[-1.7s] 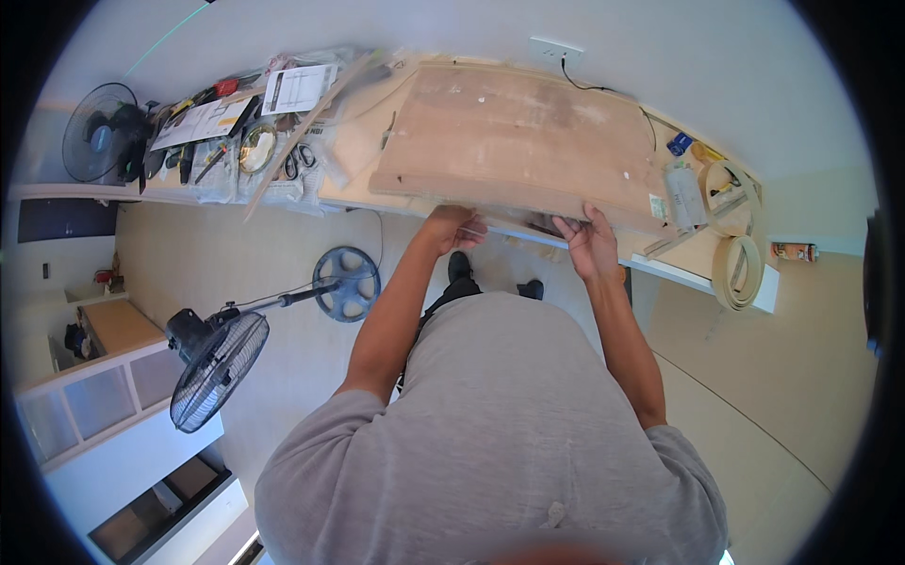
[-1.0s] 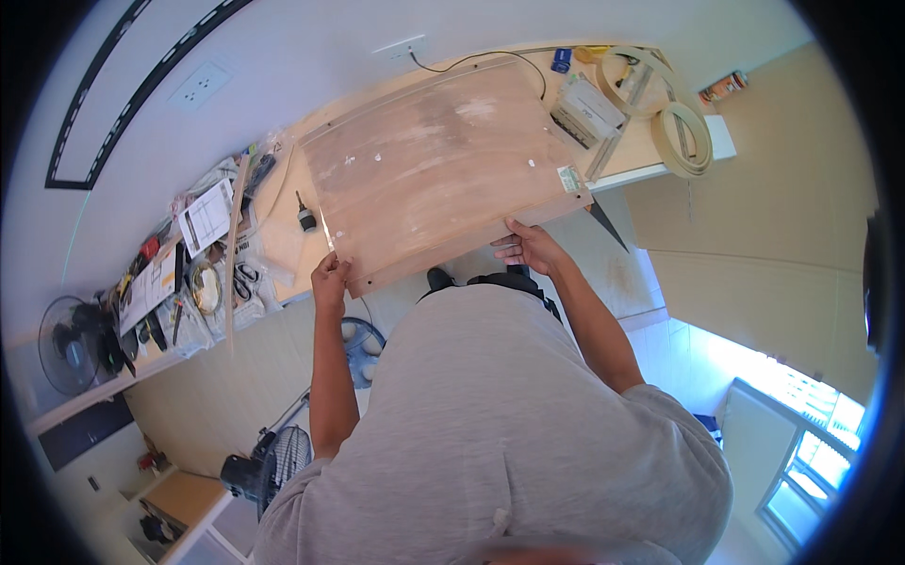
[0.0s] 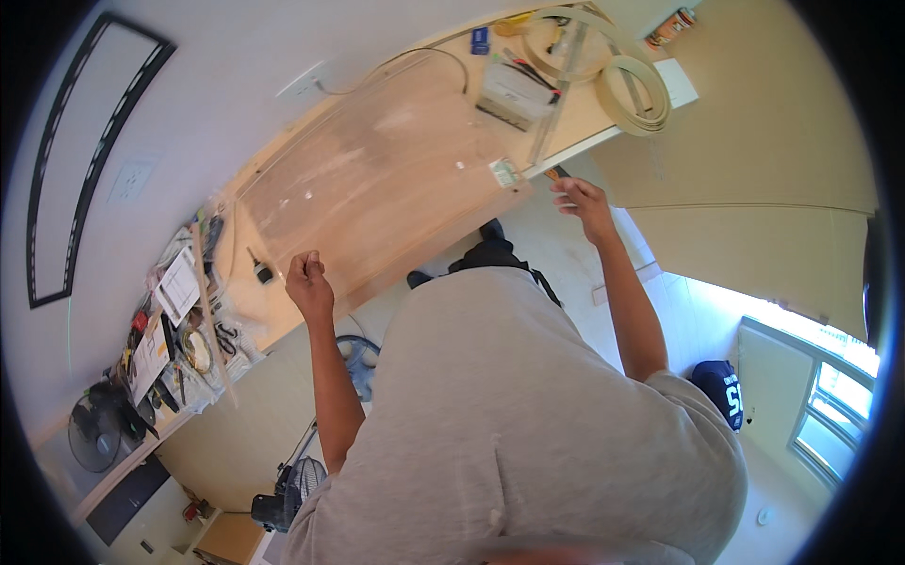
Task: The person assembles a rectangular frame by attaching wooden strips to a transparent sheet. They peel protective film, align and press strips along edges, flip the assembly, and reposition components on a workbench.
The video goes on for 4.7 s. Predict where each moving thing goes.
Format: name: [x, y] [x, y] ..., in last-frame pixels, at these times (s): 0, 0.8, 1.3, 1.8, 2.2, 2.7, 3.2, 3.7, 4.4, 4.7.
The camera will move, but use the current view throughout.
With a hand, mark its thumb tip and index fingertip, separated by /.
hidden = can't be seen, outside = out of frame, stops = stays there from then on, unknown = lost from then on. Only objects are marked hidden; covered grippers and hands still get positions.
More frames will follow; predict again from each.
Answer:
left hand: [312, 254]/[317, 257] [414, 236]/[412, 253] [424, 278]/[426, 296] [411, 218]/[406, 216] [421, 218]/[417, 215] [419, 237]/[416, 238] [416, 264]/[414, 265] [425, 300]/[424, 304] [242, 331]/[239, 335] [244, 333]/[239, 334]
right hand: [568, 183]/[558, 184] [577, 104]/[564, 103] [555, 91]/[540, 86] [628, 107]/[631, 97] [588, 125]/[591, 108] [564, 100]/[560, 94] [522, 29]/[517, 22] [494, 30]/[487, 26] [461, 56]/[453, 51] [397, 197]/[388, 192]

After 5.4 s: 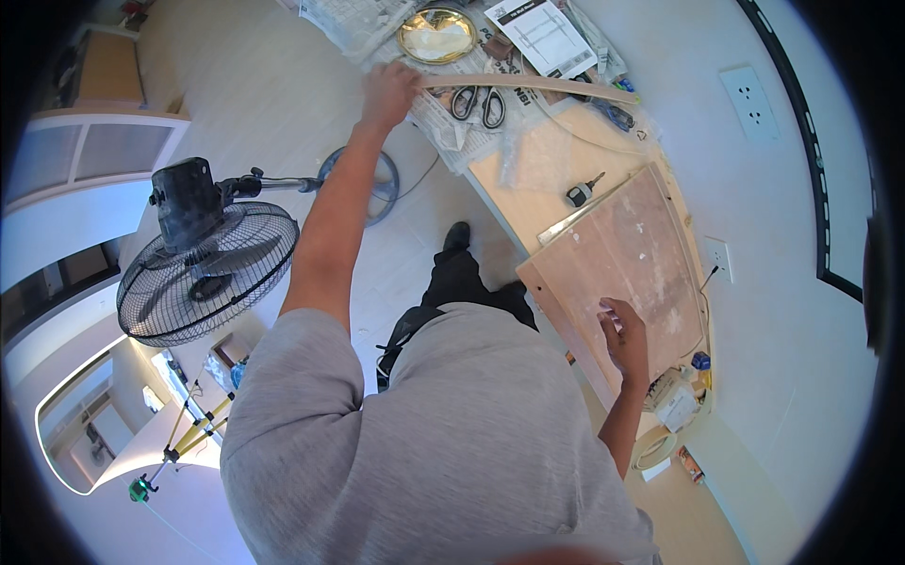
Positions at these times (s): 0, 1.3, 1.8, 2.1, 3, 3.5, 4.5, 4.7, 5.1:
thin wooden strip: [502, 81] [587, 274] [554, 284] [542, 277] [557, 221] [572, 223] [571, 213] stops
left hand: [416, 88]/[416, 72] [484, 295]/[494, 268] [457, 321]/[460, 300] [454, 315]/[451, 294] [468, 265]/[467, 257] [488, 267]/[485, 258] stops
right hand: [604, 316]/[606, 302] [600, 279]/[596, 245] [642, 245]/[637, 227] [623, 237]/[621, 228] [604, 239]/[614, 218] [611, 219]/[622, 199] [603, 197]/[615, 177] stops

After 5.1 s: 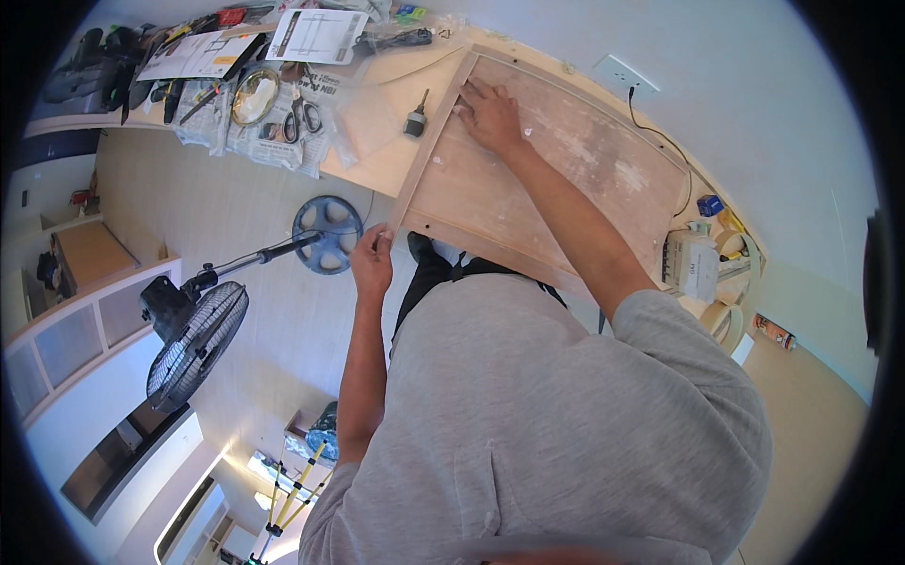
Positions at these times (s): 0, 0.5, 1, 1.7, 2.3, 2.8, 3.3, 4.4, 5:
thin wooden strip: [427, 145] [428, 146] [429, 143] [430, 143] [401, 144] [369, 143] [328, 139] [408, 166] [407, 170]
left hand: [387, 233]/[386, 227] [389, 235]/[388, 228] [389, 235]/[389, 229] [392, 234]/[393, 235] [371, 245]/[374, 242] [354, 231]/[353, 227] [343, 205]/[332, 199] [377, 258]/[375, 242] [381, 253]/[387, 237]
right hand: [460, 111]/[461, 86] [460, 111]/[461, 89] [461, 111]/[462, 90] [462, 109]/[463, 88] [470, 112]/[473, 84] [491, 178]/[490, 168] [498, 250]/[498, 237] [437, 90]/[445, 53] [411, 120]/[430, 75]

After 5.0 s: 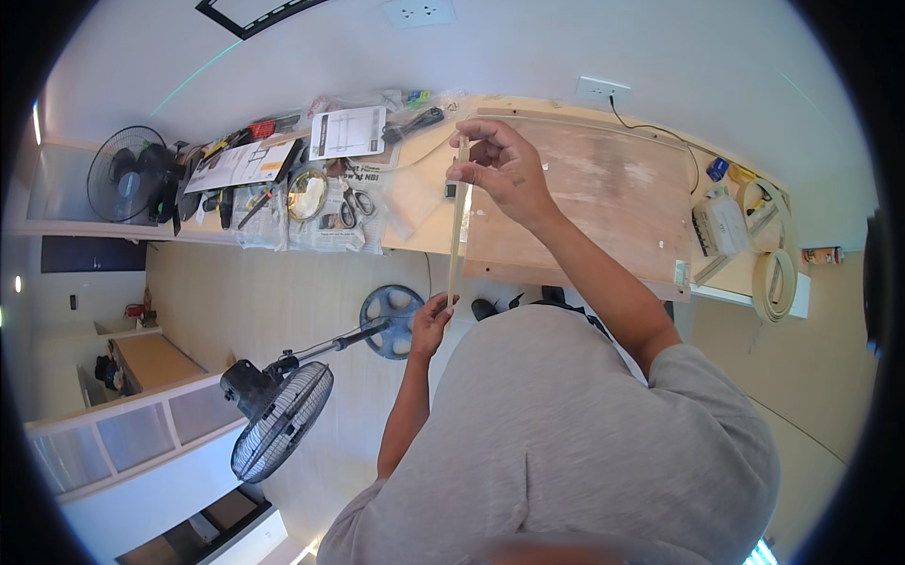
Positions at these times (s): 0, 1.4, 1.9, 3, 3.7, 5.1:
plywood backing panel: [587, 201] [587, 201] [587, 201] [587, 201] [587, 201] [605, 207]
thin wooden strip: [458, 223] [455, 259] [465, 263] [337, 205] stops
left hand: [451, 311]/[454, 296] [449, 351]/[449, 345] [446, 347]/[448, 345] [360, 220]/[362, 222] [358, 215]/[341, 218] [476, 193]/[490, 188]
right hand: [453, 168]/[455, 134] [465, 171]/[468, 167] [497, 158]/[496, 162] [578, 309]/[571, 309] [602, 292]/[591, 286] [646, 290]/[646, 273]

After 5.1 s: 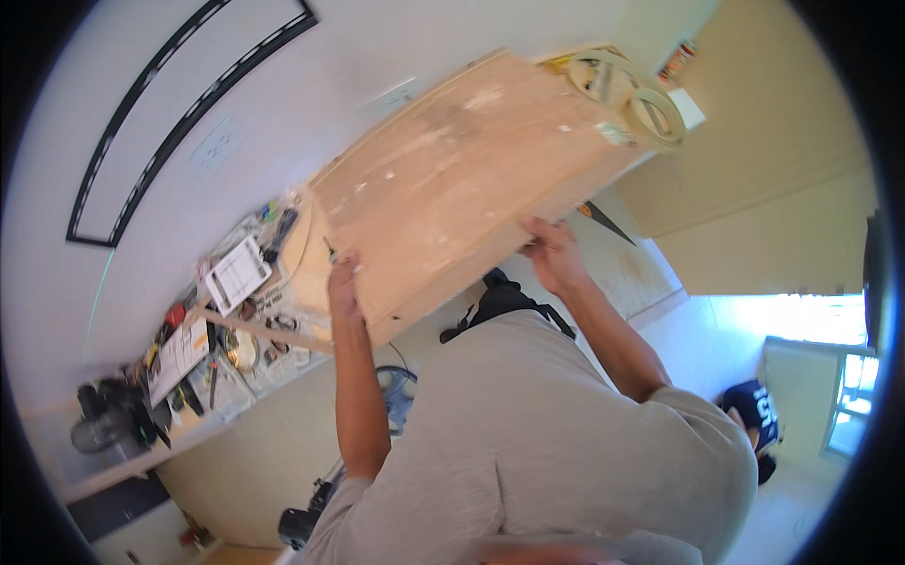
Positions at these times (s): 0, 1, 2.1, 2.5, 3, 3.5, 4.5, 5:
plywood backing panel: [467, 184] [571, 73] [594, 285] [656, 253] [669, 237] [668, 98] [550, 26] [561, 29]
left hand: [354, 253]/[363, 241] [588, 301]/[586, 300] [509, 350]/[505, 337] [524, 295]/[527, 293] [555, 293]/[537, 275] [549, 165]/[550, 164] [474, 104]/[468, 104] [485, 107]/[479, 113]
right hand: [529, 217]/[522, 205] [775, 101]/[752, 77] [691, 281]/[678, 255] [737, 271]/[733, 247] [743, 236]/[739, 216] [752, 57]/[736, 25] outside outside

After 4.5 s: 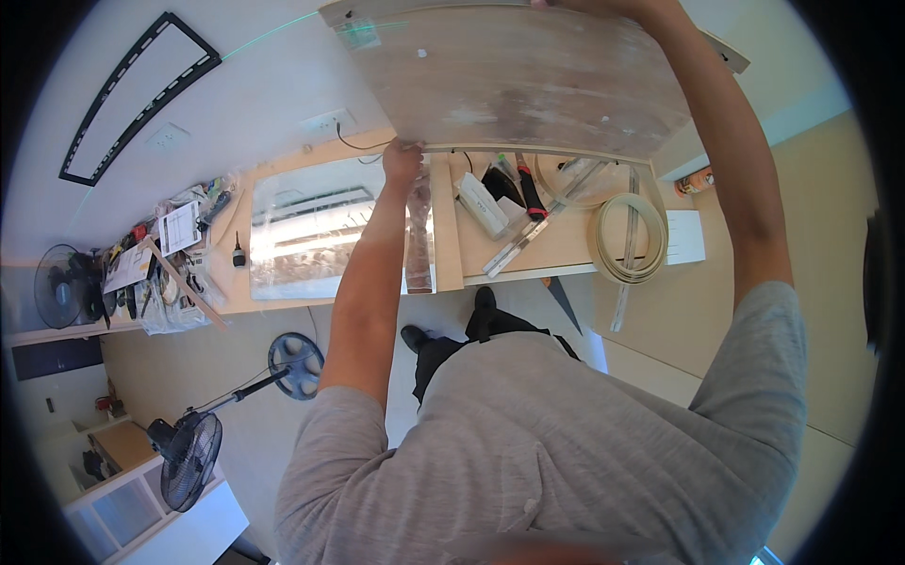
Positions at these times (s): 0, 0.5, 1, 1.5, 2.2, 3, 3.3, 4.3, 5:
plywood backing panel: [523, 82] [553, 87] [557, 79] [551, 85] [538, 106] [538, 106] [538, 106] [538, 106] hidden
rectangular mirror sheet with handwriting: [332, 229] [332, 229] [332, 229] [332, 229] [332, 229] [342, 234] [343, 232] [352, 270] [350, 275]
left hand: [420, 144]/[416, 142] [441, 148]/[435, 151] [442, 149]/[440, 146] [437, 156]/[436, 152] [303, 329]/[308, 328] [279, 285]/[257, 277] [277, 282]/[255, 276] [267, 295]/[264, 305] [253, 282]/[258, 293]
right hand: [541, 1]/outside [582, 21]/outside [580, 16]/outside [587, 18]/[573, 4] [496, 270]/[491, 259] [438, 277]/[458, 275] [429, 276]/[451, 274] [457, 299]/[458, 297] [456, 310]/[449, 321]

